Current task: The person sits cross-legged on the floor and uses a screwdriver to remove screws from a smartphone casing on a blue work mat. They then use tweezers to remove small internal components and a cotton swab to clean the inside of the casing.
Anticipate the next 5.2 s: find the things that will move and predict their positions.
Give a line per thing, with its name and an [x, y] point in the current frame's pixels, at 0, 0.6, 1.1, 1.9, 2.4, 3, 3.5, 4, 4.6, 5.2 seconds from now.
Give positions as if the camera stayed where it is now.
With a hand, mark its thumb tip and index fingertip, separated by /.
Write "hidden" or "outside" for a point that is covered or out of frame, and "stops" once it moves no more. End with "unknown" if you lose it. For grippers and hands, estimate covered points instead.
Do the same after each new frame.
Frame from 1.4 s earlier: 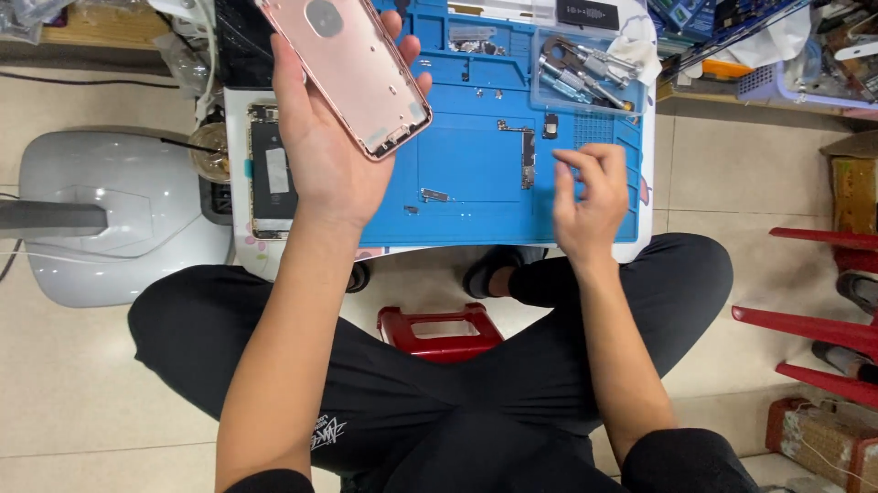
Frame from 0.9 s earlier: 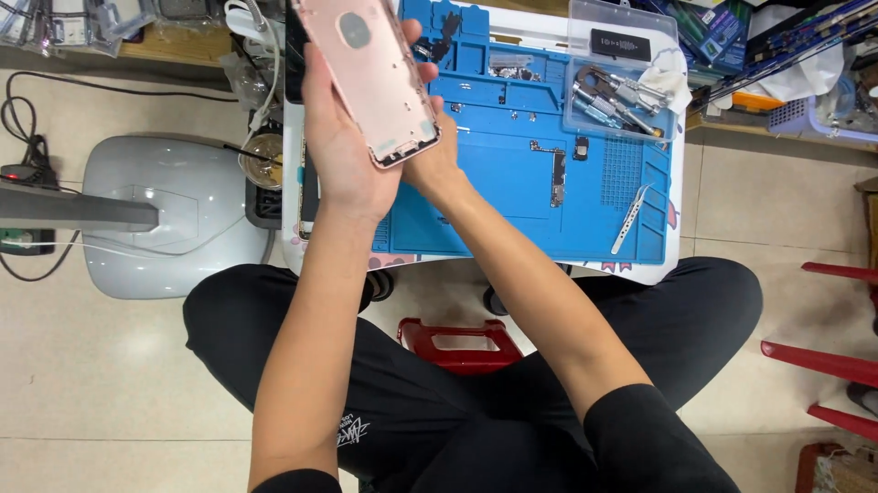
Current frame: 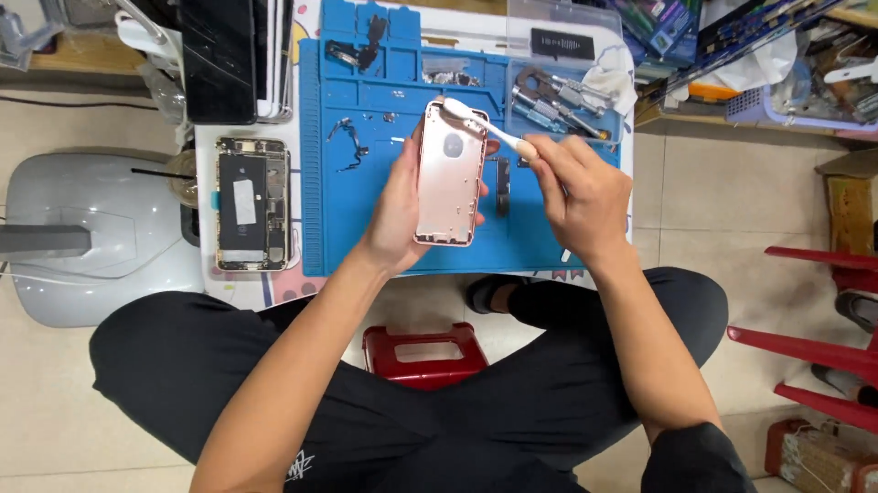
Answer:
rose gold phone back casing: [450, 174] [456, 200] [439, 174] [419, 155] [396, 137] [394, 137] [386, 137] [345, 132] [322, 122] [346, 122]
white toothbrush: [519, 144] [525, 166] [548, 158] [517, 176] [500, 191] [495, 193] [476, 201] [447, 211] [442, 207] [439, 201]
left hand: [418, 139]/[450, 108] [428, 151]/[470, 134] [417, 148]/[443, 111] [396, 130]/[422, 101] [354, 105]/[426, 104] [351, 110]/[423, 99] [334, 115]/[413, 93] [289, 123]/[355, 86] [266, 125]/[332, 71] [300, 120]/[356, 76]
right hand: [532, 155]/[518, 140] [537, 173]/[531, 156] [556, 164]/[552, 147] [534, 182]/[524, 169] [516, 195]/[503, 183] [510, 196]/[498, 184] [494, 208]/[482, 193] [464, 224]/[456, 201] [455, 222]/[451, 197] [446, 216]/[441, 194]

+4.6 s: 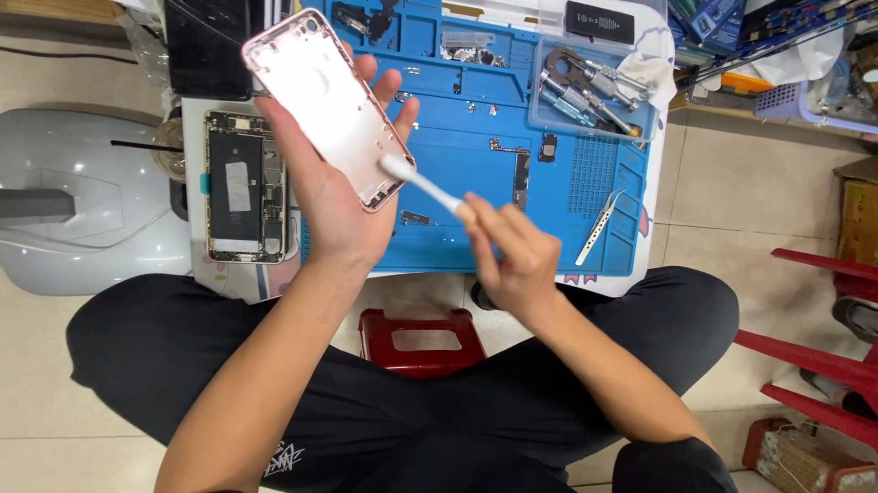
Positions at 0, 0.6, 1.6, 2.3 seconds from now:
rose gold phone back casing: [331, 110] [358, 109] [409, 147] [430, 157]
white toothbrush: [458, 207] [455, 199] [472, 176] [483, 169]
left hand: [264, 112]/[345, 47] [304, 107]/[371, 53] [365, 137]/[436, 124] [403, 130]/[457, 142]
right hand: [472, 225]/[469, 197] [462, 216]/[458, 192] [479, 193]/[471, 175] [489, 187]/[479, 170]

